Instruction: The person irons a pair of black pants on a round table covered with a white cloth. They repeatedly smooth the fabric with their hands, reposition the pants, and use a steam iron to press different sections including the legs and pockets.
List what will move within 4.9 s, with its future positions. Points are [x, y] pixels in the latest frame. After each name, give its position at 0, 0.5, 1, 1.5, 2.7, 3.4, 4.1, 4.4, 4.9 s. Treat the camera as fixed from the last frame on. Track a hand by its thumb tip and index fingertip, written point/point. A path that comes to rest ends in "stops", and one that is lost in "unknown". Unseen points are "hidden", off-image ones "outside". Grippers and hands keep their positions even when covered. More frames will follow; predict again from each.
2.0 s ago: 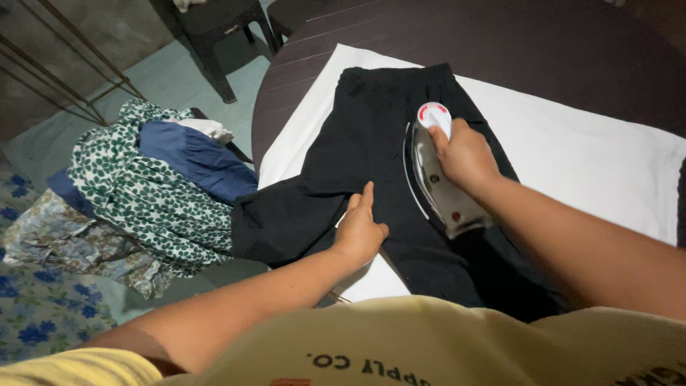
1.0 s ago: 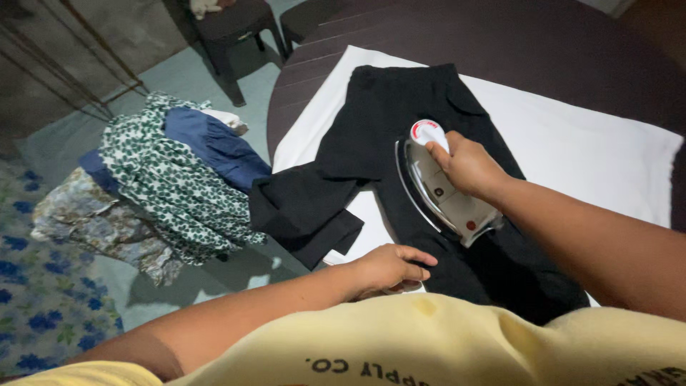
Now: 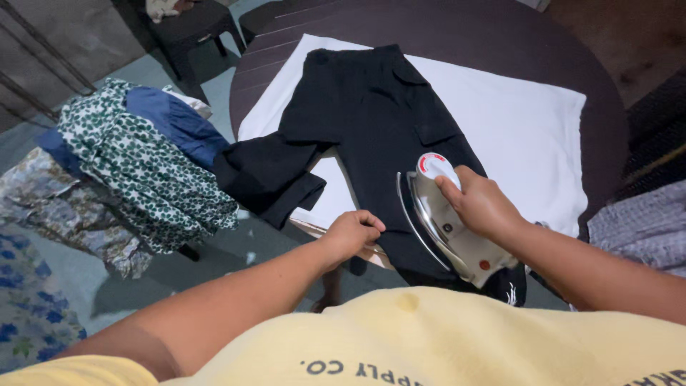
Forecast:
white and chrome clothes iron: [453, 225] [409, 197] [399, 186] [389, 129] [400, 142] [395, 178] [432, 192] [394, 186] [396, 188]
left hand: [377, 234]/[381, 233] [377, 245]/[381, 243] [374, 248]/[379, 246] [352, 197]/[355, 180] [355, 203]/[359, 172] [363, 210]/[349, 224] [354, 208]/[342, 221] [334, 207]/[323, 215] [302, 185]/[303, 189]
right hand: [438, 177]/[457, 190] [389, 164]/[401, 161] [383, 142]/[403, 151] [379, 84]/[397, 93] [392, 111]/[409, 117] [379, 152]/[398, 153] [413, 182]/[426, 180] [377, 177]/[388, 167] [393, 183]/[390, 177]

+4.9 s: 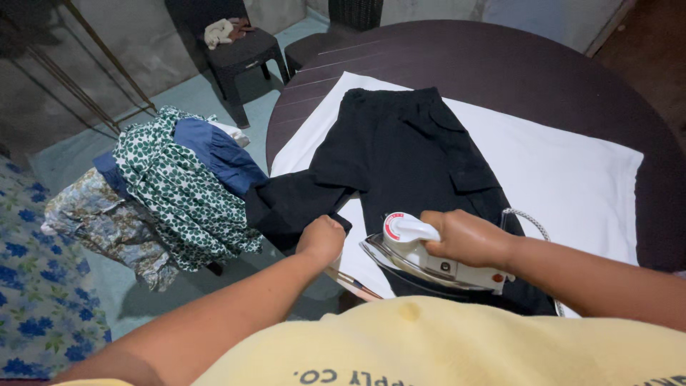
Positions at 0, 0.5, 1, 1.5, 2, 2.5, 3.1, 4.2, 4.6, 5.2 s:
white and chrome clothes iron: [431, 254] [454, 260] [576, 156] [617, 161] [608, 154] stops
black pants with white flame print: [388, 184] [388, 184] [388, 184] [388, 184] [423, 200] [441, 198] [396, 156] [404, 171] [394, 166] [395, 171]
left hand: [335, 226]/[335, 230] [362, 217]/[361, 216] [385, 218]/[376, 207] [396, 223]/[385, 214] [403, 233]/[399, 244] [424, 185]/[428, 201] [357, 95]/[354, 99] [399, 218]/[385, 229] [436, 288]/[445, 273] [473, 311]/[470, 306]
right hand: [427, 244]/[425, 236] [452, 258]/[451, 244] [607, 162]/[610, 148] [621, 194]/[640, 181] [537, 253]/[549, 253] [566, 246]/[553, 253] [519, 153]/[520, 159] [543, 242]/[541, 256] [527, 238]/[530, 248] [554, 268]/[560, 256]

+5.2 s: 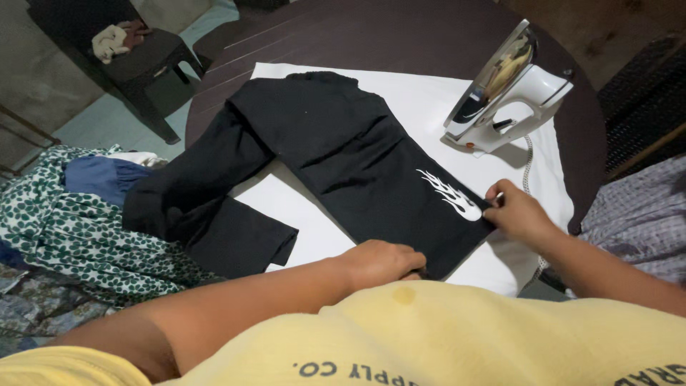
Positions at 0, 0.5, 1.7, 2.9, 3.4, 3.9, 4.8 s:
white and chrome clothes iron: [506, 96] [506, 96] [506, 96] [383, 148] [352, 174] [377, 150] [419, 227]
left hand: [419, 280]/[417, 274] [387, 261]/[371, 206] [360, 251]/[350, 210] [290, 176]/[277, 176] [292, 177]/[285, 187] [292, 185]/[287, 191] [347, 235]/[344, 210]
right hand: [487, 211]/[490, 198] [437, 243]/[447, 201] [396, 206]/[402, 170] [396, 124]/[394, 123] [362, 155]/[362, 152] [385, 136]/[392, 133] [413, 190]/[440, 196]

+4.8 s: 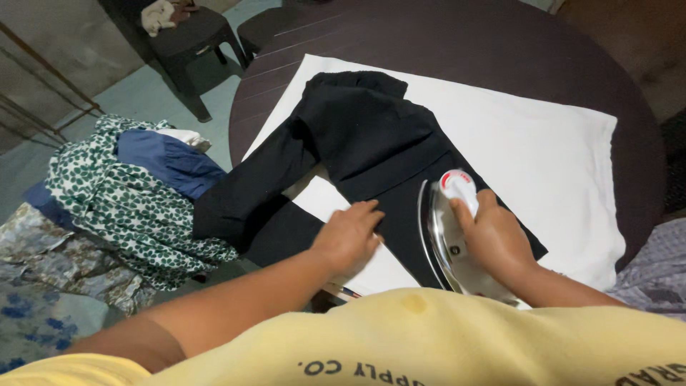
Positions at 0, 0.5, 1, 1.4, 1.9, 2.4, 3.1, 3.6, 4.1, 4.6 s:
white and chrome clothes iron: [461, 241] [471, 238] [459, 250] [505, 282] [455, 270] [435, 257] [448, 251] [455, 222] [445, 203] [443, 191]
left hand: [380, 239]/[379, 213] [392, 267]/[383, 222] [391, 266]/[379, 220] [391, 264]/[380, 218] [351, 209]/[356, 185] [346, 211]/[349, 190] [353, 213]/[362, 190] [359, 226]/[369, 196] [362, 239]/[365, 200] [355, 224]/[364, 204]
right hand: [456, 202]/[481, 212] [452, 192]/[474, 195] [434, 208]/[457, 206] [478, 245]/[495, 228] [427, 234]/[440, 228] [405, 218]/[425, 213] [427, 210]/[451, 214] [442, 175]/[462, 179] [436, 174]/[460, 180] [433, 170]/[458, 176]

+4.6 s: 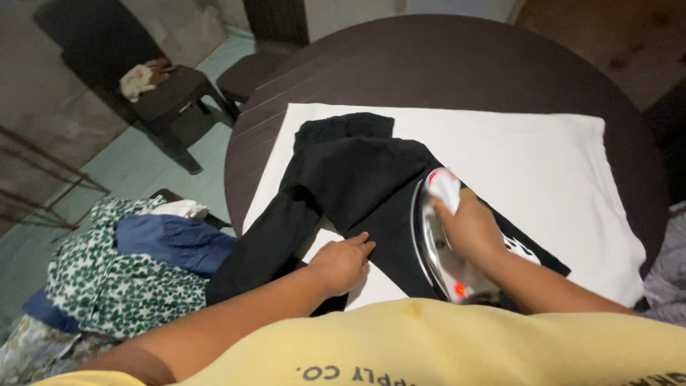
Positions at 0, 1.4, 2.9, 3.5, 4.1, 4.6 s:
white and chrome clothes iron: [450, 236] [539, 140] [523, 126] stops
black pants with white flame print: [359, 204] [359, 204] [375, 209] [359, 209] [384, 215] [371, 220]
left hand: [364, 266]/[369, 242] [404, 295]/[408, 255] [417, 262]/[405, 247] [402, 222]/[389, 210] [328, 228]/[319, 202] [316, 200]/[314, 194]
right hand: [433, 202]/[459, 203] [559, 154]/[558, 126] [481, 233]/[482, 220] [446, 294]/[422, 280] [496, 231]/[490, 232] [432, 197]/[446, 209]

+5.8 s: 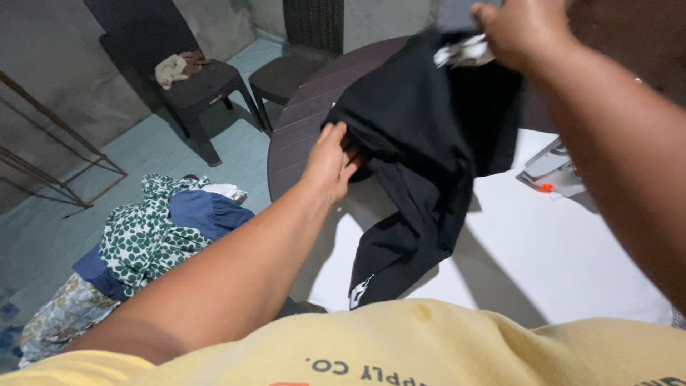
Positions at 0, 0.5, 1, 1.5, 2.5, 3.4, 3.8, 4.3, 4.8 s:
black pants with white flame print: [418, 145] [383, 177] [405, 161] [397, 183] [466, 147] [397, 207] [392, 211] [398, 214] [401, 219]
left hand: [341, 125]/[345, 118] [350, 157]/[333, 159] [322, 136]/[327, 142] [299, 143]/[310, 167] [332, 94]/[340, 102] [302, 205]/[305, 218] [301, 215]/[316, 219] [340, 217]/[343, 219] [354, 218]/[360, 221]
right hand: [477, 11]/[503, 12] [405, 264]/[419, 283] [534, 198]/[523, 199] [566, 240]/[565, 251] outside [577, 291]/[573, 307] [576, 279]/[568, 279] [542, 291]/[553, 274] [542, 294]/[546, 271]

